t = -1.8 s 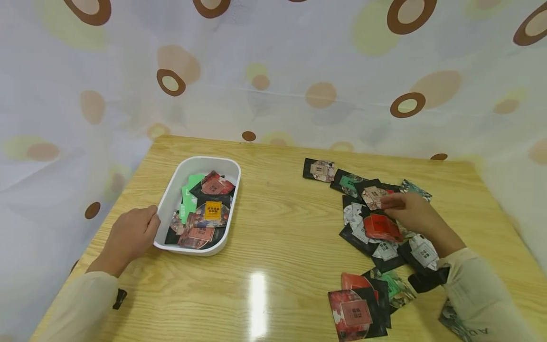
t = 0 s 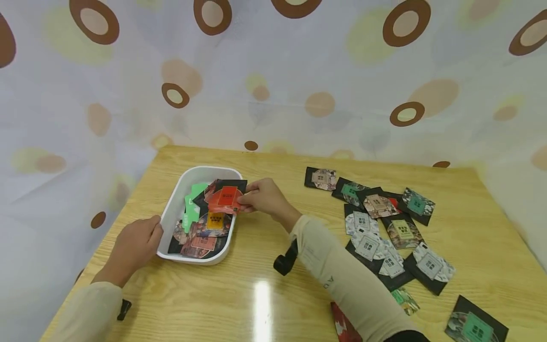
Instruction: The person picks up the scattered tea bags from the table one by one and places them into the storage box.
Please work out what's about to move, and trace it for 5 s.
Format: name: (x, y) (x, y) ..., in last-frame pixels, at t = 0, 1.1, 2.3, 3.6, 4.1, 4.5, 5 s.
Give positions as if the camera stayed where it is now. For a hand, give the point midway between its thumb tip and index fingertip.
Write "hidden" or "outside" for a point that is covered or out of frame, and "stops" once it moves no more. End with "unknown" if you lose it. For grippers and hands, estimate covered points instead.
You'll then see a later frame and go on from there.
pale pink and black tea bag: (321, 179) (318, 179) (222, 201) (188, 222) stops
dark red floral tea bag: (344, 325) (344, 325) (344, 325) (351, 321) (333, 283) (272, 233) (207, 197)
right hand: (250, 194) (329, 171) (242, 191) (345, 303) (333, 271) (285, 221) (227, 197)

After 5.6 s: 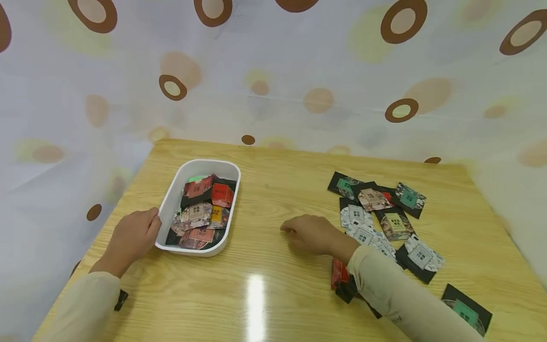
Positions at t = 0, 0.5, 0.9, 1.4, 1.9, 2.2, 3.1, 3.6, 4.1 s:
bright red tea bag: (340, 275) (347, 274) (341, 268) (306, 256) (221, 209) (206, 223) (192, 226) stops
right hand: (291, 230) (349, 272) (345, 268) (314, 250) (240, 210) (226, 222) (377, 205) (370, 230) (366, 226)

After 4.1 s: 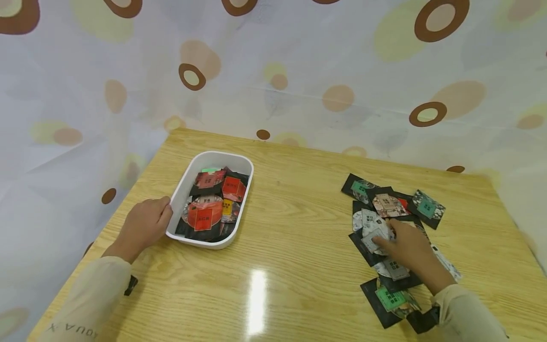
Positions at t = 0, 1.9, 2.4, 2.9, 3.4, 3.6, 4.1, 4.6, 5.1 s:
white and black tea bag: (373, 238) (230, 180) stops
teal patterned tea bag: (426, 207) (426, 208) (426, 204) (383, 174) (248, 192) (227, 195) (220, 202) stops
pale pink and black tea bag: (387, 204) (387, 204) (387, 204) (361, 202) (333, 213) (333, 213) (331, 216) (330, 218) (322, 218)
right hand: (379, 232) (443, 216) (424, 217) (387, 177) (265, 194) (249, 196) (286, 192) (340, 211) (331, 213)

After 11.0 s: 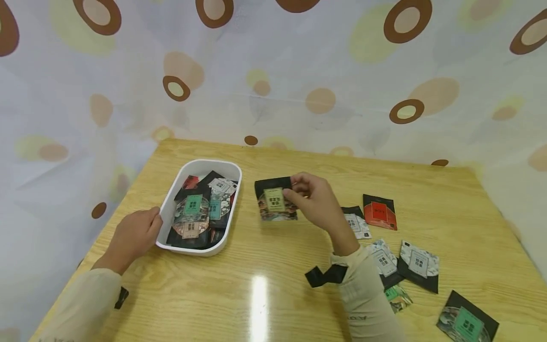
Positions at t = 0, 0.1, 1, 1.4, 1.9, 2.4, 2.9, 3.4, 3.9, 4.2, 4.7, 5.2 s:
black tea bag with yellow label: (275, 199) (255, 202) (202, 227) stops
bright red tea bag: (379, 212) (379, 212) (379, 212) (379, 212) (378, 212) (304, 199) (230, 187) (207, 181) stops
white and black tea bag: (355, 222) (355, 222) (355, 222) (355, 222) (355, 222) (355, 222) (355, 222) (355, 222) (355, 222) (355, 222) (345, 219) (293, 198)
right hand: (293, 188) (273, 190) (230, 204) (309, 187) (384, 212) unknown

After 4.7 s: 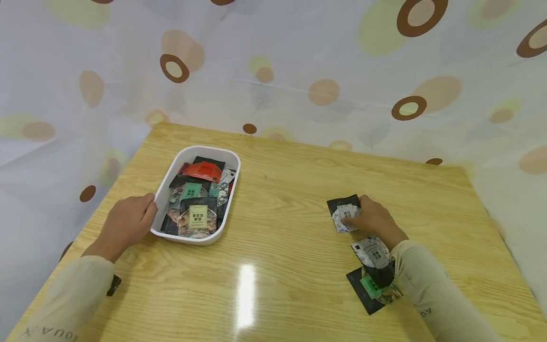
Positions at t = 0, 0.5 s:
white and black tea bag: (345, 214) (297, 191)
right hand: (353, 208) (316, 186)

